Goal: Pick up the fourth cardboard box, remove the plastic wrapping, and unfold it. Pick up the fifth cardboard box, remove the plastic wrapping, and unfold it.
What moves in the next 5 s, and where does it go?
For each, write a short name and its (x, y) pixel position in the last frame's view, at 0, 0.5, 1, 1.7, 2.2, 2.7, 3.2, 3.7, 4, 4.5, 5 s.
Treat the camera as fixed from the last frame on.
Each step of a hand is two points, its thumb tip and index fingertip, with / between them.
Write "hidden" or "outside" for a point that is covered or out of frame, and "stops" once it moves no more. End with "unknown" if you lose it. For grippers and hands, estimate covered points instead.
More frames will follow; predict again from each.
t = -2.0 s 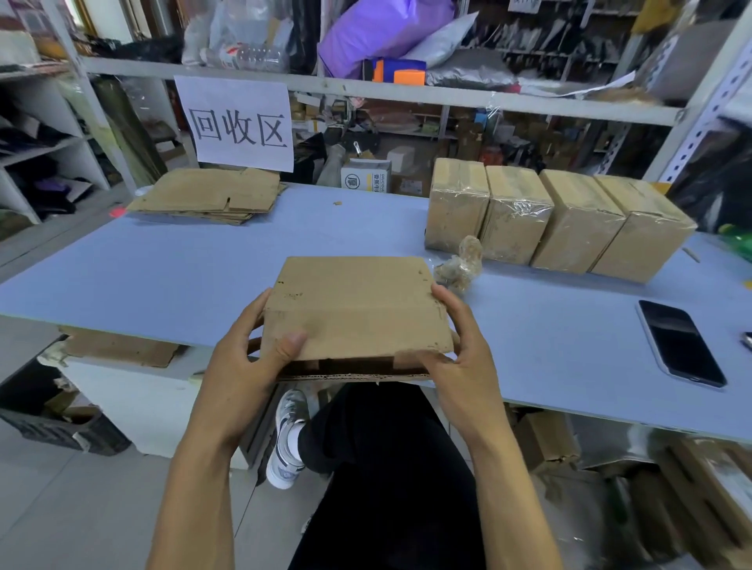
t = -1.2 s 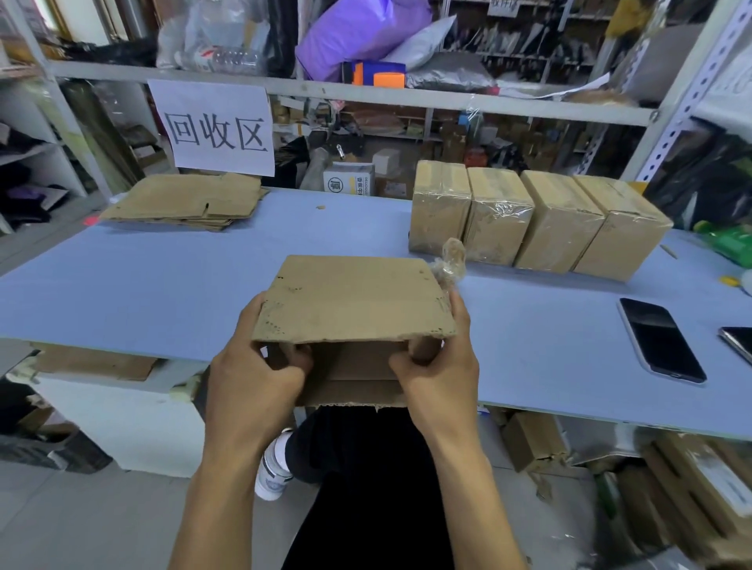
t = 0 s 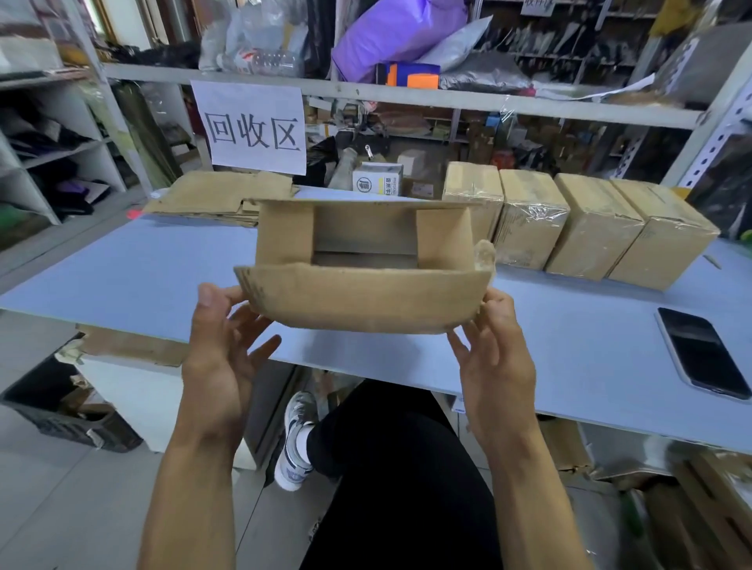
open brown cardboard box: (364, 266) (358, 287) (365, 305) (340, 311) (321, 296) (235, 178) (229, 196) stops
taped brown cardboard box: (474, 190) (474, 190) (474, 190) (474, 190) (474, 190) (474, 190) (474, 190) (474, 190) (466, 209) (436, 214) (371, 269)
strip of clear plastic tape: hidden hidden hidden hidden hidden hidden hidden hidden (469, 190) (444, 197) (376, 265)
left hand: (227, 279)/(271, 284) (298, 323)/(282, 280) (311, 313)/(294, 293) (254, 331)/(258, 303) (270, 321)/(233, 295) (186, 199)/(155, 183) (202, 223)/(191, 214) (359, 206)/(357, 194) (460, 210)/(449, 180) (430, 209)/(422, 198) (363, 278)/(356, 245)
right hand: (472, 304)/(454, 299) (431, 349)/(433, 287) (401, 327)/(446, 304) (430, 351)/(411, 309) (357, 331)/(360, 330) (260, 218)/(271, 208) (265, 227)/(267, 220) (383, 202)/(393, 187) (470, 201)/(500, 186) (453, 225)/(474, 194) (394, 283)/(404, 256)

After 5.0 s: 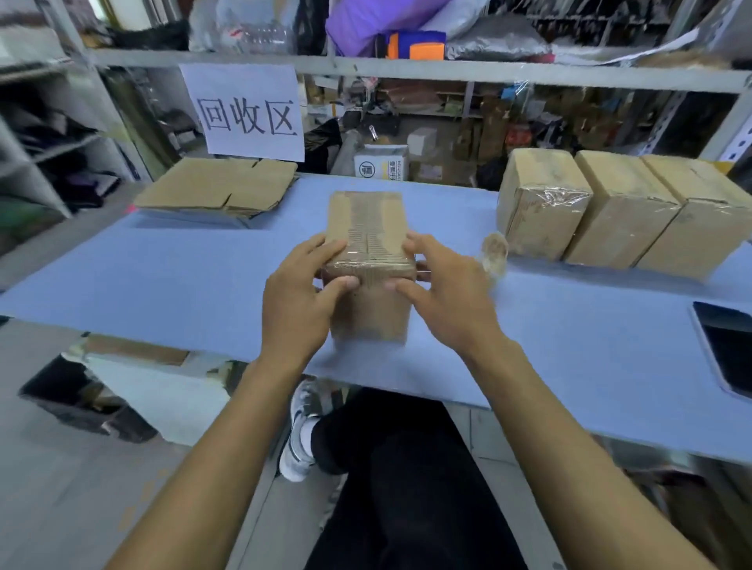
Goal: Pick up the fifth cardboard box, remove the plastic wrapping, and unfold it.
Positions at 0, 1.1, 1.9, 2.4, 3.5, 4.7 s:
taped brown cardboard box: (369, 266) (372, 294) stops
strip of clear plastic tape: (370, 266) (398, 306) (407, 304) (385, 310) (369, 307) (349, 307)
left hand: (355, 281)/(348, 243) (395, 317)/(382, 298) (386, 290)/(381, 291) (378, 274)/(356, 302) (364, 312)/(345, 307) (347, 318)/(331, 313)
right hand: (390, 285)/(402, 254) (415, 309)/(423, 305) (425, 311)/(420, 307) (387, 338)/(387, 299) (386, 304)/(379, 312) (365, 295)/(363, 303)

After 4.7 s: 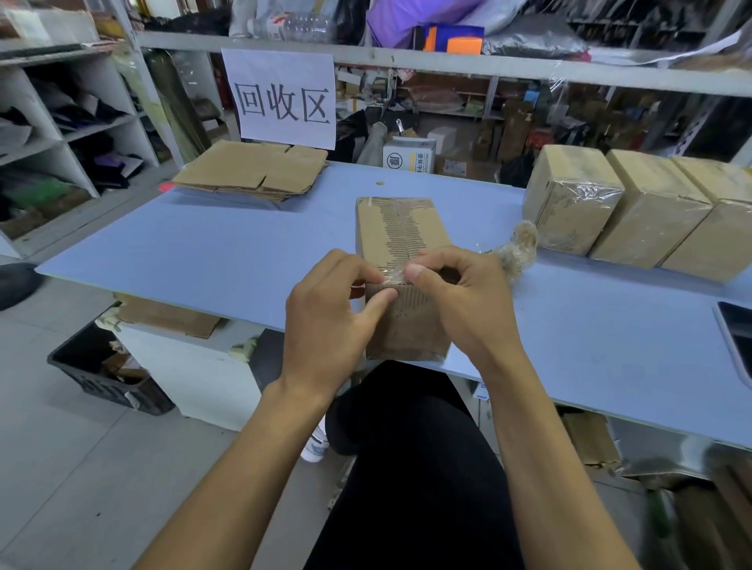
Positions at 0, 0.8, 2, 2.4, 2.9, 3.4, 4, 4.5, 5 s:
strip of clear plastic tape: (394, 277) (391, 278) (375, 253) (394, 260) (442, 268) (434, 268) (454, 260) (465, 258) (455, 251)
left hand: (391, 288)/(377, 282) (377, 284)/(371, 284) (365, 239)/(363, 239) (404, 243)/(384, 241) (416, 269)/(407, 229) (418, 273)/(422, 270) (414, 276)/(425, 282) (429, 298)/(444, 266) (436, 295)/(421, 288)
right hand: (408, 268)/(407, 274) (413, 275)/(407, 276) (407, 266)/(399, 277) (393, 260)/(400, 263) (453, 250)/(454, 232) (427, 282)/(444, 275) (473, 256)/(480, 274) (473, 271)/(473, 286) (467, 252)/(456, 258)

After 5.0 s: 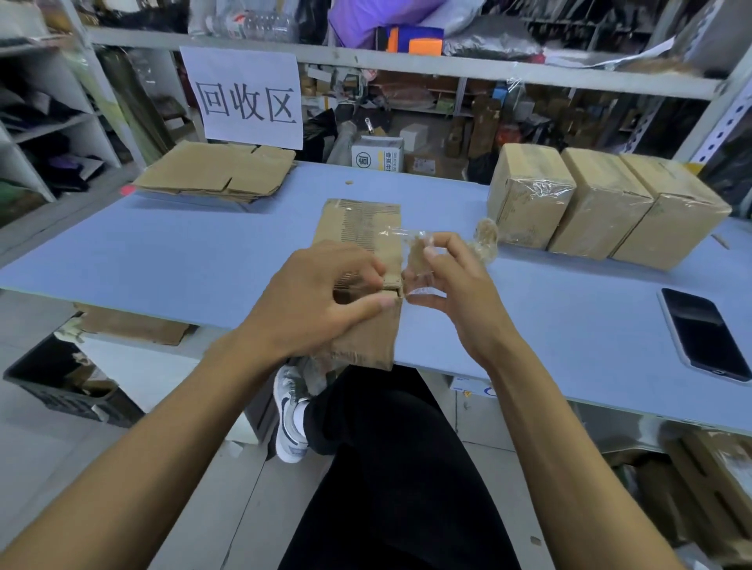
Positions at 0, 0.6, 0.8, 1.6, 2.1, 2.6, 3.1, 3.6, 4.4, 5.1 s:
taped brown cardboard box: (358, 282) (366, 280) (362, 279) (366, 281) (367, 287) (369, 296) (359, 295) stops
strip of clear plastic tape: (414, 250) (412, 217) (380, 216) (374, 219) (380, 220) (374, 215) (356, 213) (376, 214) (376, 222) (373, 215)
left hand: (394, 294)/(381, 288) (332, 288)/(340, 267) (364, 242)/(359, 215) (366, 219)/(369, 218) (358, 212)/(371, 220) (378, 219)/(383, 222) (366, 213)/(351, 193) (378, 214)/(378, 203) (372, 214)/(377, 211) (352, 229)/(383, 205)
right hand: (425, 251)/(415, 257) (428, 210)/(413, 220) (389, 219)/(389, 221) (367, 199)/(390, 196) (393, 209)/(373, 219) (378, 224)/(369, 174) (379, 217)/(368, 224) (368, 231)/(380, 203) (364, 224)/(380, 224) (374, 218)/(383, 202)

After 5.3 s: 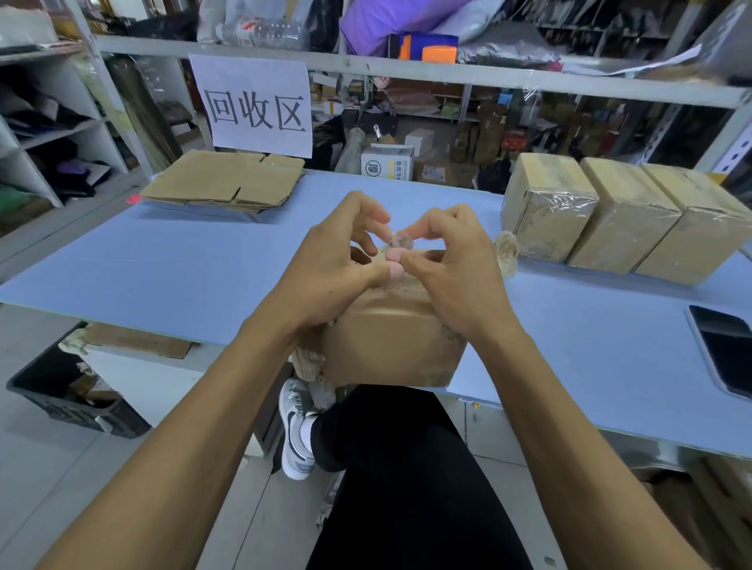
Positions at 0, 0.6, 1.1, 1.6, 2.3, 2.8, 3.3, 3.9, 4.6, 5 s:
taped brown cardboard box: (381, 321) (387, 322) (392, 315) (390, 317) (381, 315) (366, 316) (362, 310) (365, 292) (381, 295) (385, 292)
strip of clear plastic tape: (398, 244) (418, 254) (475, 257) (466, 264) (460, 267) (417, 290) (404, 305) (411, 295) (458, 282) (470, 283)
left hand: (402, 267)/(390, 225) (407, 256)/(407, 233) (469, 270)/(474, 241) (452, 272)/(462, 248) (449, 249)/(463, 255) (390, 247)/(400, 248) (380, 295)/(385, 283) (386, 301)/(385, 258) (383, 292)/(379, 270) (423, 296)/(420, 260)
right hand: (389, 247)/(399, 244) (412, 270)/(413, 243) (474, 249)/(486, 243) (482, 257)/(462, 254) (470, 275)/(473, 253) (433, 282)/(398, 295) (420, 291)/(385, 289) (404, 296)/(412, 292) (468, 290)/(496, 287) (479, 254)/(490, 253)

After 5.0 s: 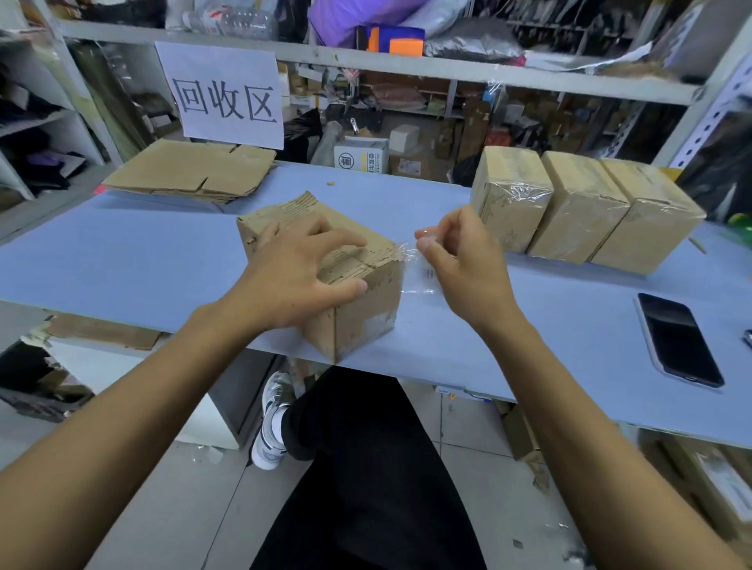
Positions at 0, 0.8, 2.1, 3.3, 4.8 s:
taped brown cardboard box: (327, 275) (308, 245) stops
strip of clear plastic tape: (417, 268) (409, 295) (370, 336) (383, 324) (450, 294)
left hand: (364, 278)/(367, 245) (365, 279)/(367, 249) (375, 337)/(367, 320) (368, 328)/(374, 302) (381, 338)/(379, 308)
right hand: (425, 240)/(435, 239) (430, 274)/(437, 251) (382, 341)/(376, 333) (381, 335)/(387, 306) (452, 296)/(459, 294)

